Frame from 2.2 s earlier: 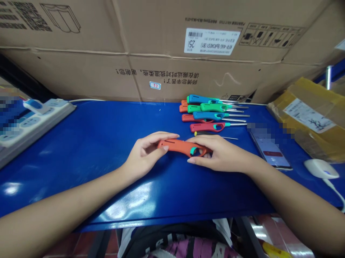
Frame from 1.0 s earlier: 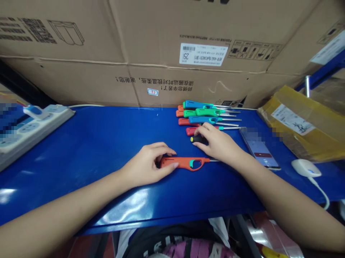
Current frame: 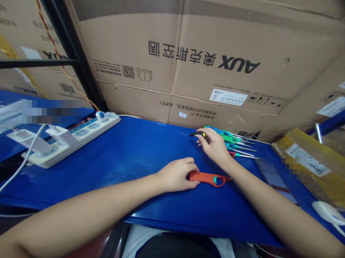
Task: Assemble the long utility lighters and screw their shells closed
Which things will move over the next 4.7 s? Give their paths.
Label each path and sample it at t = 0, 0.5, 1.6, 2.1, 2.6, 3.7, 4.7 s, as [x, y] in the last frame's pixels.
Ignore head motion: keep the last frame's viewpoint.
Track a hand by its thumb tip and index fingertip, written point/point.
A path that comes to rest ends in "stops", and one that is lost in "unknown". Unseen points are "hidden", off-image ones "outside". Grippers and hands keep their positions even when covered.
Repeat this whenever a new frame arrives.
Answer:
black and yellow screwdriver: [197, 134] [206, 133] [221, 148] [222, 151] [226, 154] [218, 150] [216, 150]
left hand: [198, 184]/[198, 176] [199, 184]/[200, 176] [208, 181]/[206, 173] [204, 170]/[204, 170] [199, 163]/[199, 170] [189, 153]/[191, 146] [188, 152]/[189, 146]
right hand: [197, 135]/[196, 133] [205, 133]/[203, 130] [234, 134]/[229, 139] [232, 136]/[229, 143] [236, 137]/[232, 143] [228, 143]/[228, 148] [227, 143]/[229, 148]

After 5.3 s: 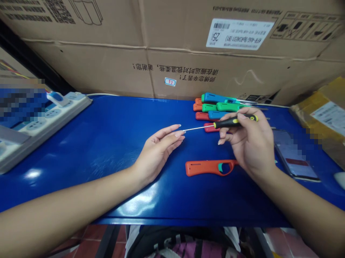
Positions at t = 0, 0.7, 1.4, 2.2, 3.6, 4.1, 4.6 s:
black and yellow screwdriver: [220, 125] [225, 144] [213, 153] [212, 154] [215, 160] [212, 158] [212, 158]
left hand: [180, 134]/[180, 126] [192, 178]/[201, 159] [191, 175]/[200, 163] [191, 176]/[200, 166] [193, 175]/[198, 171] stops
right hand: [236, 114]/[242, 115] [221, 128]/[237, 113] [208, 150]/[215, 130] [206, 150]/[218, 137] [206, 159]/[209, 147] [230, 168]/[214, 129] [221, 165]/[213, 136]

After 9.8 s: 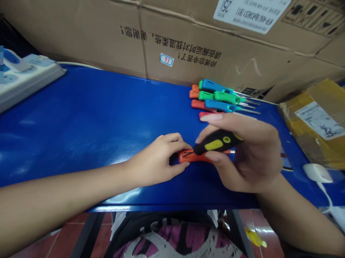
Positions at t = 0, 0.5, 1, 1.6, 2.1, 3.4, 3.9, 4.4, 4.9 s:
orange utility lighter: [203, 158] [193, 156] [199, 158] [203, 158] [194, 157] [204, 157] [205, 156] [204, 155] [201, 156]
right hand: [204, 153]/[201, 121] [196, 155]/[195, 137] [199, 159]/[198, 128] [210, 156]/[209, 124] [199, 160]/[200, 138] [211, 154]/[209, 115] [219, 147]/[217, 103] [222, 147]/[209, 104] [208, 149]/[201, 119]

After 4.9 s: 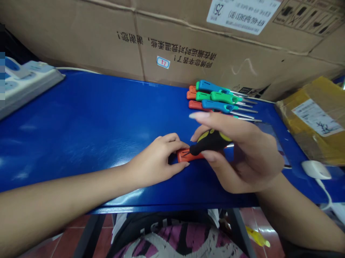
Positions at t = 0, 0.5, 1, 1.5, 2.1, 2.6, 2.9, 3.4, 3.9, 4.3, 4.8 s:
orange utility lighter: [198, 156] [187, 156] [192, 157] [192, 154] [169, 144] [182, 129] [181, 138] [178, 137] [176, 145] [178, 141] [179, 141]
black and yellow screwdriver: [205, 143] [202, 152] [203, 146] [249, 116] [207, 126] stops
teal nozzle collar: hidden hidden hidden hidden hidden [245, 123] [224, 137] [211, 139] [204, 142] [207, 138] [205, 139]
left hand: [187, 162]/[191, 154] [185, 161]/[191, 155] [187, 161]/[188, 156] [170, 158]/[175, 151] [171, 150]/[168, 146] [177, 133]/[174, 136] [179, 145]/[178, 142] [186, 145]/[177, 149] [187, 140]/[175, 159] [183, 147]/[187, 142] [181, 148]/[184, 140]
right hand: [203, 149]/[192, 120] [194, 162]/[181, 143] [201, 153]/[191, 135] [235, 108]/[249, 91] [207, 129]/[205, 125] [236, 128]/[229, 129] [215, 141]/[210, 142] [205, 143]/[204, 144] [199, 145]/[203, 148] [201, 141]/[200, 141] [201, 142]/[202, 146]

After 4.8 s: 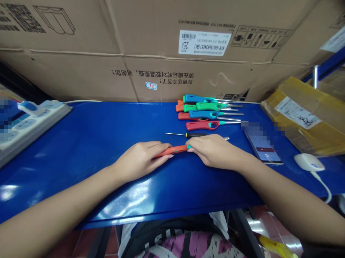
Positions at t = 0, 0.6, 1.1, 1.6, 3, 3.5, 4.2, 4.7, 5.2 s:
orange utility lighter: [170, 151] [169, 150] [170, 149] [166, 129] [209, 118] [209, 118] [205, 117] [195, 146] [194, 153]
black and yellow screwdriver: [189, 135] [189, 135] [189, 135] [189, 135] [208, 132] [211, 130] [206, 124] [214, 117] [202, 107]
teal nozzle collar: [189, 147] [188, 148] [190, 144] [189, 119] [231, 117] [231, 117] [229, 114] [218, 142] [210, 150]
left hand: [171, 157]/[174, 150] [173, 157]/[175, 151] [170, 155]/[174, 146] [162, 138]/[156, 138] [193, 103]/[190, 97] [201, 109]/[200, 99] [197, 122]/[196, 120] [183, 153]/[183, 145] [180, 163]/[181, 145]
right hand: [189, 149]/[192, 153] [189, 149]/[190, 152] [187, 149]/[182, 141] [196, 132]/[195, 118] [213, 139]/[208, 137] [215, 136]/[212, 138] [212, 129]/[202, 131] [207, 118]/[200, 107] [201, 120]/[203, 93]

